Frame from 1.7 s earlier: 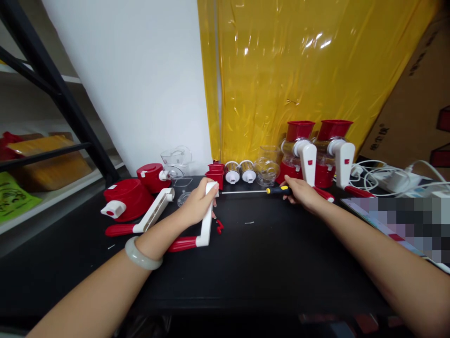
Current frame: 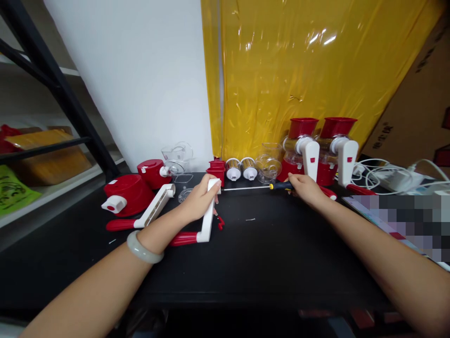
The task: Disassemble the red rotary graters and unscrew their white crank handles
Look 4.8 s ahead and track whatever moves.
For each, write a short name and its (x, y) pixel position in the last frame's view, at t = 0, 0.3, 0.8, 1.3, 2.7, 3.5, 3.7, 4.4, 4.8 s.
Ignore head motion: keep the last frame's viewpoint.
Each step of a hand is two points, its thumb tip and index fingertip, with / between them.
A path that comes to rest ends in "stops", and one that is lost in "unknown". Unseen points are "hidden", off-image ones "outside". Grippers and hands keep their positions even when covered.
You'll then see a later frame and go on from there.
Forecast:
right hand: (261, 178)/(261, 191) (264, 174)/(262, 184) (265, 175)/(267, 175) (260, 175)/(265, 186) (258, 178)/(263, 190) (265, 170)/(263, 187) (264, 173)/(265, 192) (260, 177)/(262, 179) (262, 179)/(264, 177)

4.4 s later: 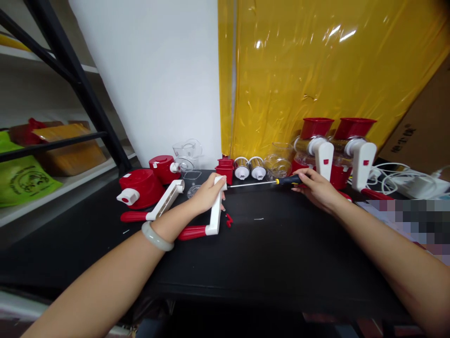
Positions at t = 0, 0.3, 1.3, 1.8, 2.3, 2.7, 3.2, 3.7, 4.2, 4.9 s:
right hand: (271, 177)/(272, 179) (273, 179)/(275, 176) (267, 181)/(269, 179) (268, 182)/(268, 178) (270, 174)/(269, 184) (269, 176)/(272, 179) (274, 180)/(276, 173) (273, 174)/(276, 189) (271, 177)/(272, 178) (269, 178)/(269, 182)

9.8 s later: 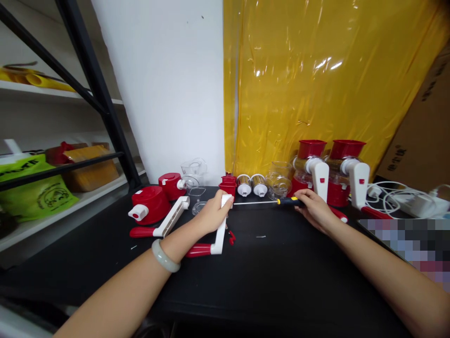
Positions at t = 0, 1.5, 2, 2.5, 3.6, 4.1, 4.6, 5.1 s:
right hand: (268, 196)/(272, 199) (269, 196)/(272, 199) (270, 199)/(270, 202) (270, 202)/(270, 200) (267, 200)/(266, 203) (268, 203)/(268, 201) (269, 205)/(269, 199) (265, 197)/(268, 197)

